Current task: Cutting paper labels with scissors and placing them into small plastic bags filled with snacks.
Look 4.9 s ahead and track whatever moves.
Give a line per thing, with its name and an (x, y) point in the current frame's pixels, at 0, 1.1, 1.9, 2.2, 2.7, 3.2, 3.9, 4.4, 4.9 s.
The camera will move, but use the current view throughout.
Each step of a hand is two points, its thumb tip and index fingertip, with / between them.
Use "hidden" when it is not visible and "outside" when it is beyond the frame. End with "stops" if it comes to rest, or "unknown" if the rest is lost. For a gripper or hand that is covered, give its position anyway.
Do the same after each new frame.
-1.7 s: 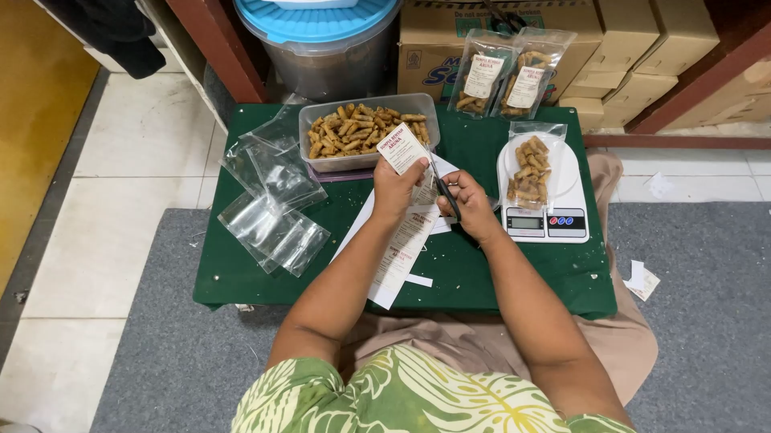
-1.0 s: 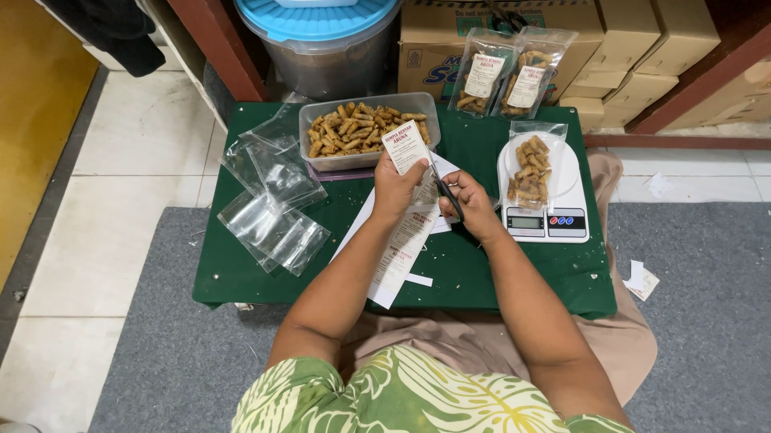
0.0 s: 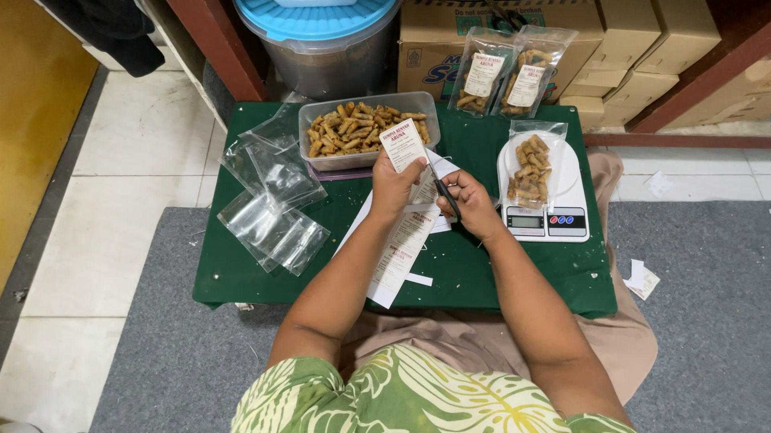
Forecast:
small white paper label with red print: (404, 146) (414, 152) (412, 151) (411, 151) (417, 155) (425, 158) (423, 157) (424, 159) (429, 162)
left hand: (425, 158)/(411, 152) (427, 161)/(423, 162) (426, 161)/(422, 161) (426, 160)/(422, 160) (430, 165)/(427, 166) (438, 170)/(434, 169) (439, 168)/(434, 169) (437, 169)/(433, 169) (443, 173)/(439, 173)

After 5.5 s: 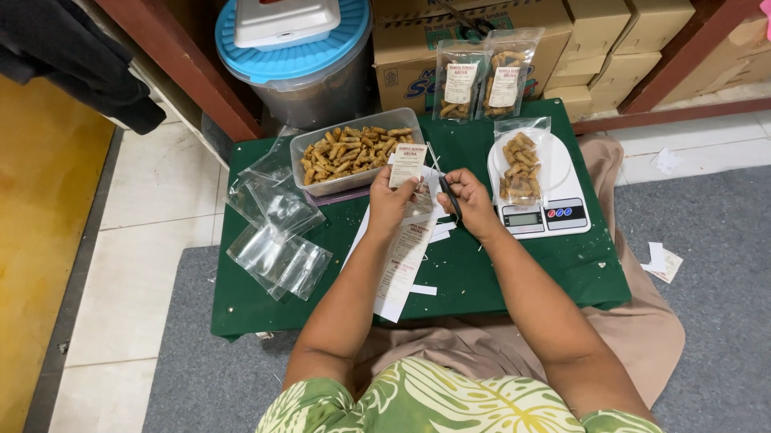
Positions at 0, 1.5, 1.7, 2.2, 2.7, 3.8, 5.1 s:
left hand: (416, 179)/(410, 173) (420, 183)/(415, 178) (417, 179)/(413, 176) (409, 173)/(404, 176) (404, 168)/(400, 173) (400, 166)/(395, 170) (409, 172)/(405, 176)

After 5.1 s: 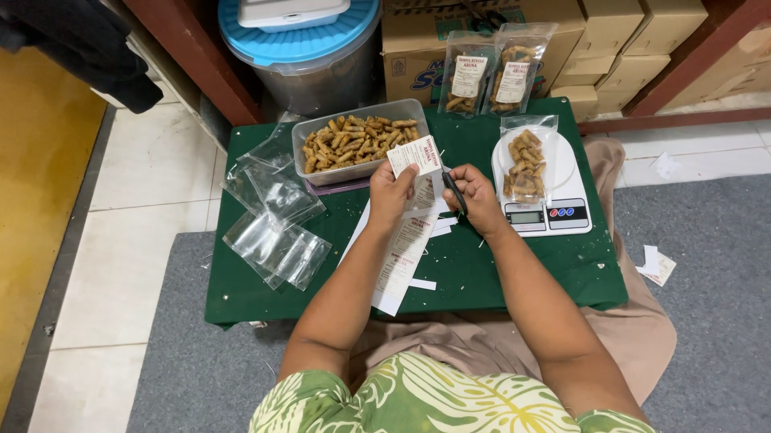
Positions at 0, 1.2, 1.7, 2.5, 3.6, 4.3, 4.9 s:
small white paper label with red print: (413, 158) (413, 158) (413, 157) (415, 156) (446, 170) (544, 163) (513, 183)
left hand: (416, 165)/(411, 168) (416, 165)/(410, 169) (416, 164)/(410, 170) (415, 165)/(413, 169) (445, 183)/(441, 184) (508, 195)/(492, 175) (514, 185)/(499, 155)
right hand: (442, 192)/(446, 180) (439, 192)/(445, 179) (438, 192)/(446, 178) (446, 180)/(460, 171) (458, 167)/(460, 169) (562, 162)/(559, 166) (525, 185)/(525, 189)

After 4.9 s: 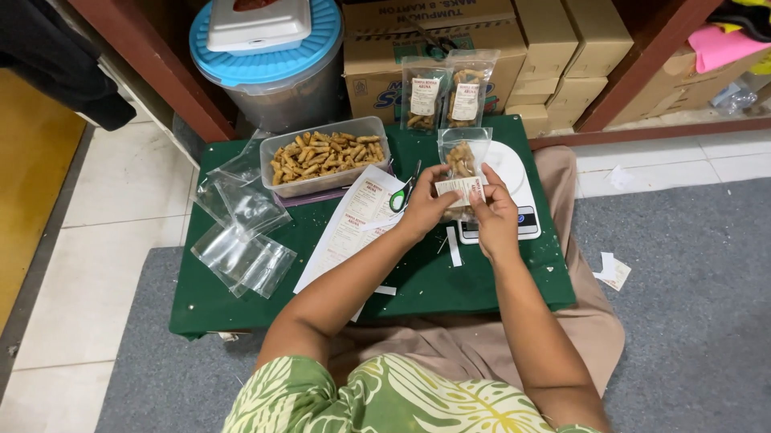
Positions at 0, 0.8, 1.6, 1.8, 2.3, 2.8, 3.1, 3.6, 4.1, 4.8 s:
small white paper label with red print: (460, 191) (435, 188) (460, 159) (453, 165) (438, 178) (436, 179) (439, 187) (429, 195) (427, 204) (423, 207)
clear plastic bag filled with snacks: (461, 172) (392, 177) (416, 192) (416, 191) (414, 194) (413, 196) (412, 212) (406, 219) stops
left hand: (461, 193)/(449, 166) (409, 202)/(373, 163) (419, 212)/(400, 175) (418, 212)/(400, 175) (422, 217)/(398, 173) (424, 227)/(395, 174) (412, 225)/(395, 183) (410, 227)/(406, 213) (408, 208)/(408, 220) (405, 209)/(405, 216)
right hand: (471, 193)/(471, 197) (451, 183)/(451, 184) (472, 156)/(476, 156) (464, 161)/(468, 161) (444, 174)/(451, 170) (433, 189)/(441, 173) (434, 196)/(439, 183) (423, 207)/(426, 190) (425, 208)/(425, 198) (422, 213)/(422, 192)

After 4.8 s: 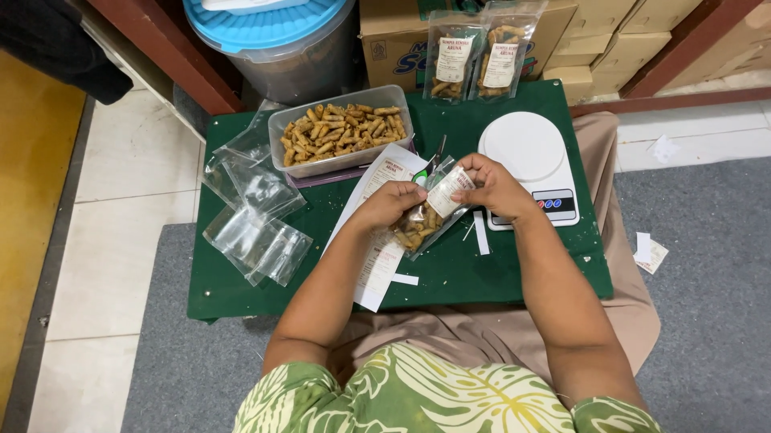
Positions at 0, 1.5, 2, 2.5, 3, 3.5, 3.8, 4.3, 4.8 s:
small white paper label with red print: (451, 192) (443, 196) (443, 200) (448, 204) (460, 171) (455, 178) stops
clear plastic bag filled with snacks: (429, 212) (430, 208) (429, 210) (433, 211) (435, 177) stops
left hand: (431, 196)/(430, 203) (424, 218)/(436, 189) (428, 209)/(433, 195) (429, 202)/(431, 199) (395, 167)/(418, 159) (426, 184)/(418, 170) stops
right hand: (450, 200)/(449, 176) (449, 198)/(450, 177) (451, 200)/(451, 179) (456, 203)/(457, 188) (467, 168)/(475, 158) (455, 183)/(464, 168) (456, 186)/(460, 169) (454, 191)/(453, 175) (455, 183)/(460, 172)

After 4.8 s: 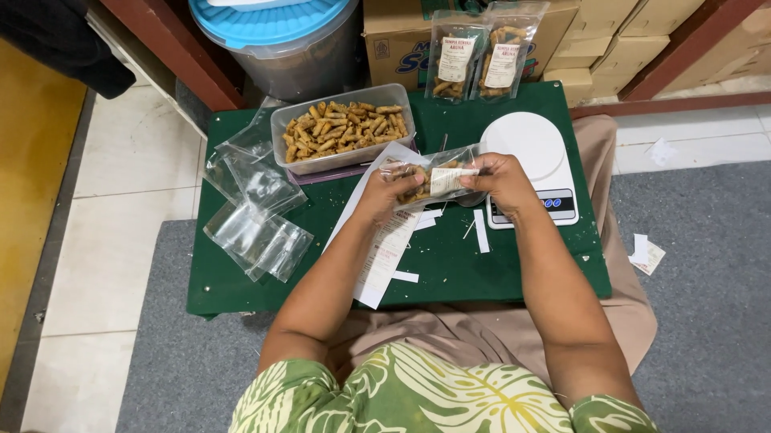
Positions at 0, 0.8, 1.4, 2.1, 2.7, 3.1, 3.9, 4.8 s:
right hand: (457, 182)/(462, 171) (464, 176)/(473, 152) (459, 180)/(468, 157) (460, 182)/(470, 165) (462, 183)/(462, 163) (466, 188)/(455, 166) (464, 179)/(461, 156) (462, 178)/(460, 159)

